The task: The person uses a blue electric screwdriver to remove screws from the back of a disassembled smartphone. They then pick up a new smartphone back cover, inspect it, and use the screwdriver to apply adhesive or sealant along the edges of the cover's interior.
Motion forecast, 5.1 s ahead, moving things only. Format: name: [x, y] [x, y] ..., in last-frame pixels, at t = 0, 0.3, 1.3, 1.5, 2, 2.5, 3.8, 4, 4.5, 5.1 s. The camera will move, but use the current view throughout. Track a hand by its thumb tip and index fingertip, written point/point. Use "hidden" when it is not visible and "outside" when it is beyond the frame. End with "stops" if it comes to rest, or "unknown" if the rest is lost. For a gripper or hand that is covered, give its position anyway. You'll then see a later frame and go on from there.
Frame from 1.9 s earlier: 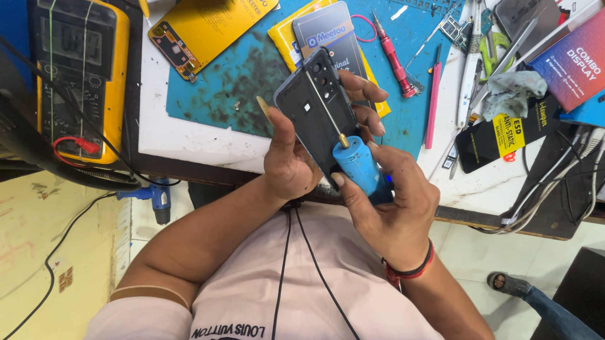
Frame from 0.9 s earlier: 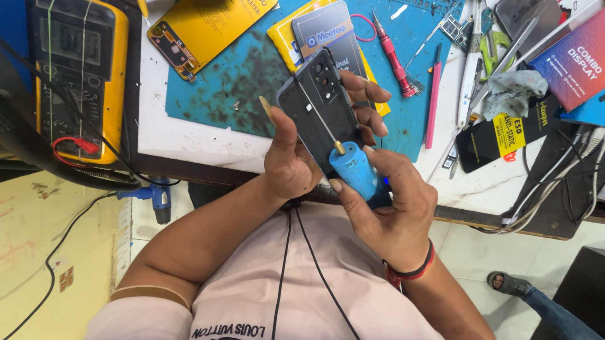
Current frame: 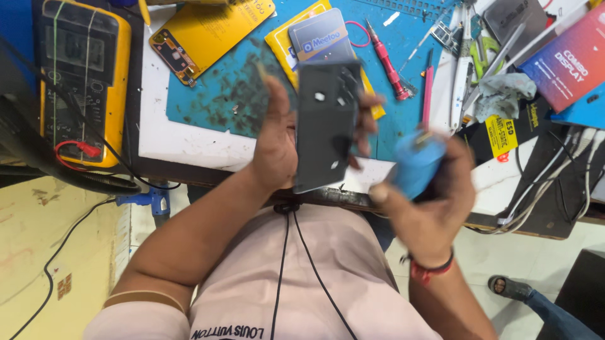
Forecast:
dark smartphone back cover: [326, 125] [333, 173] [271, 73] [270, 75] [273, 76] [276, 74] [236, 60] [239, 61] [237, 63] [241, 67]
blue electric screwdriver: [416, 165] [429, 138] [348, 200] [345, 201] [344, 203] [346, 203] [345, 204] [345, 203] stops
left hand: [263, 81]/[374, 107] [307, 91]/[369, 170] [167, 63]/[315, 47] [171, 64]/[313, 50] [176, 59]/[314, 61] [182, 49]/[311, 56] [127, 57]/[248, 42] [127, 59]/[251, 42] [124, 78]/[253, 43] [121, 80]/[264, 49]
right hand: [377, 179]/[417, 141] [396, 149]/[417, 113] [334, 211]/[356, 186] [333, 214]/[354, 187] [331, 215]/[354, 190] [332, 214]/[355, 189] [331, 215]/[354, 190] [330, 214]/[353, 190] [329, 214]/[351, 191] [326, 214]/[348, 190]

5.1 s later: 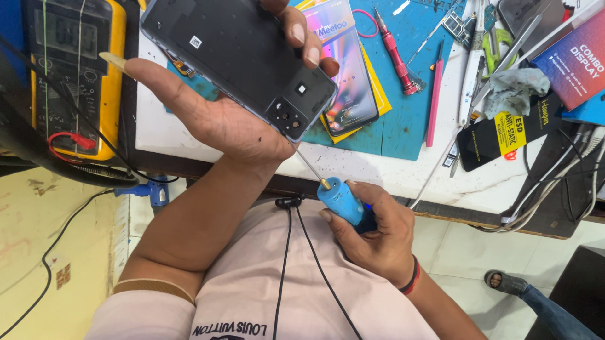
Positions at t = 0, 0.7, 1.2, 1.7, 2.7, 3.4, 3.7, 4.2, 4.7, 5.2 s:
dark smartphone back cover: [242, 59] [255, 62] [277, 71] [291, 83] [290, 85] [344, 158] [314, 79] [319, 78] stops
blue electric screwdriver: [342, 201] [337, 200] [333, 196] [331, 195] [363, 183] [440, 158] [398, 179] [394, 178] [389, 179] [381, 183]
left hand: [116, 69]/[267, 39] [134, 68]/[290, 35] [182, 56]/[324, 52] [203, 72]/[337, 71] [207, 87]/[324, 70] [318, 171]/[339, 171] [300, 120]/[311, 105] [305, 120]/[312, 98] [306, 120]/[311, 92] [306, 119]/[311, 88]
right hand: [327, 212]/[350, 189] [322, 210]/[345, 186] [318, 208]/[339, 178] [316, 208]/[338, 180] [335, 197]/[369, 165] [403, 160]/[437, 140] [378, 184]/[414, 155] [380, 180]/[407, 160] [375, 184]/[401, 164] [367, 188]/[394, 169]

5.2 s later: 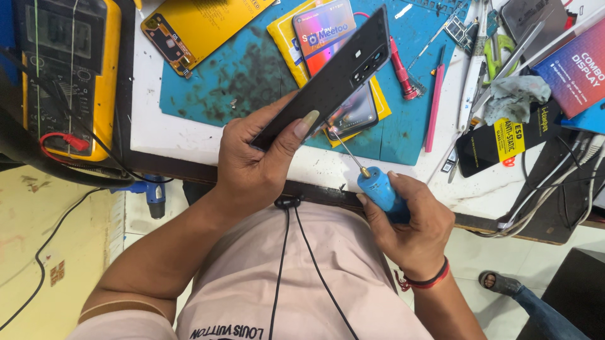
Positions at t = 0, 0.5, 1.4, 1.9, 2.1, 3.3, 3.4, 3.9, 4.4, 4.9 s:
dark smartphone back cover: [322, 85] [322, 80] [320, 74] [344, 93] [345, 86] [345, 86] [345, 86] [347, 75] [363, 147] [315, 118]
blue electric screwdriver: [380, 191] [368, 196] [358, 204] [393, 200] [398, 202] [435, 194] [414, 187] [419, 187] [443, 171] [389, 193]
left hand: [306, 127]/[311, 95] [303, 123]/[309, 91] [297, 114]/[309, 92] [338, 110]/[324, 73] [323, 135]/[304, 85] [235, 116]/[213, 120] [302, 110]/[272, 85] [328, 116]/[305, 49] [351, 138]/[353, 112] [206, 61]/[335, 69]
right hand: [366, 195]/[393, 177] [354, 201]/[382, 182] [344, 207]/[368, 189] [373, 209]/[400, 186] [375, 215]/[400, 190] [419, 199]/[446, 177] [401, 193]/[426, 170] [405, 191]/[430, 170] [407, 166]/[435, 146] [365, 200]/[390, 168]

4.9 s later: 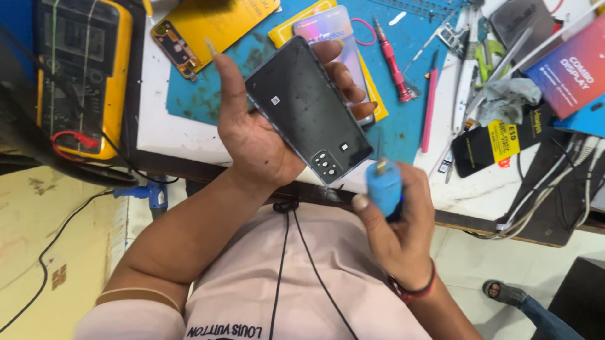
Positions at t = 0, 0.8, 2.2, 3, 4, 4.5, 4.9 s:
blue electric screwdriver: [385, 189] [346, 203] stops
left hand: [205, 62]/[327, 67] [203, 68]/[319, 72] [205, 71]/[317, 80] [204, 71]/[318, 79] [205, 72]/[319, 78] [201, 73]/[316, 77] [198, 69]/[311, 75]
right hand: [361, 197]/[385, 165] [333, 211]/[355, 187] [328, 210]/[354, 190] stops

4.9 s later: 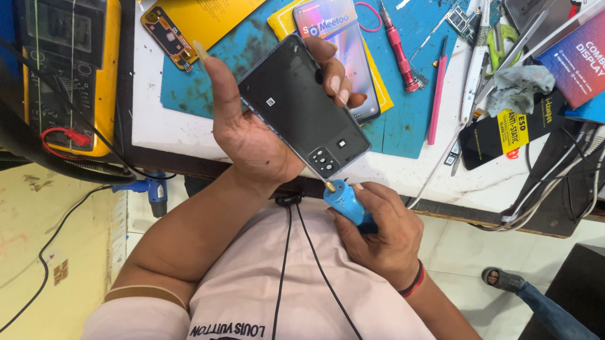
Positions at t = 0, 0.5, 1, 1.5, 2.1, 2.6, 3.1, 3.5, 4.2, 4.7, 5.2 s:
dark smartphone back cover: [303, 107] [300, 106] [296, 100] [303, 101] [306, 112] [311, 116] [313, 118] [315, 119] stops
blue electric screwdriver: [347, 203] [346, 204] [347, 205] [349, 200] [341, 200] [339, 201] [338, 200] [337, 199] [336, 196] [347, 194] [342, 187]
left hand: [197, 63]/[317, 69] [194, 62]/[312, 69] [184, 59]/[304, 65] [186, 66]/[313, 68] [199, 73]/[325, 84] [205, 75]/[330, 91] [212, 77]/[334, 93] [217, 78]/[337, 92] [222, 79]/[341, 95] [209, 83]/[343, 90] [222, 75]/[344, 88]
right hand: [330, 210]/[358, 190] [330, 212]/[358, 191] [332, 213]/[358, 192] [335, 209]/[364, 189] [325, 209]/[353, 186] [323, 210]/[352, 186] [323, 210]/[349, 186] [322, 209]/[349, 184] [318, 206]/[347, 180] [326, 199]/[360, 174] [326, 194]/[356, 169]

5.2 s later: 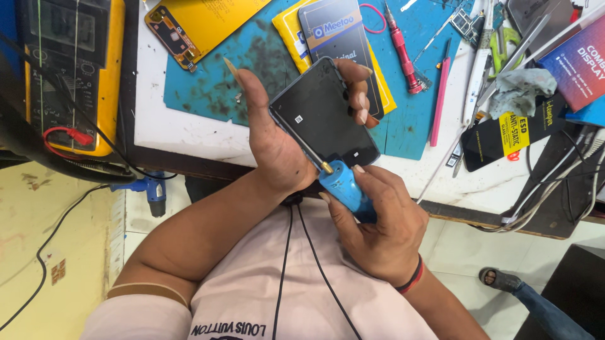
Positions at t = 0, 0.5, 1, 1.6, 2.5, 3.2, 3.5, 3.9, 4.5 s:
dark smartphone back cover: [323, 117] [324, 117] [325, 115] [326, 117] [325, 127] [324, 123] [324, 123] [326, 127] [333, 126]
blue electric screwdriver: [345, 188] [345, 187] [345, 187] [345, 186] [372, 171] [370, 172] [368, 172] [367, 173] [364, 186]
left hand: [226, 73]/[349, 88] [232, 73]/[354, 88] [234, 70]/[353, 88] [233, 75]/[355, 90] [245, 104]/[353, 73] [243, 99]/[349, 67] [247, 97]/[350, 66] [250, 104]/[353, 71] [256, 131]/[348, 73]

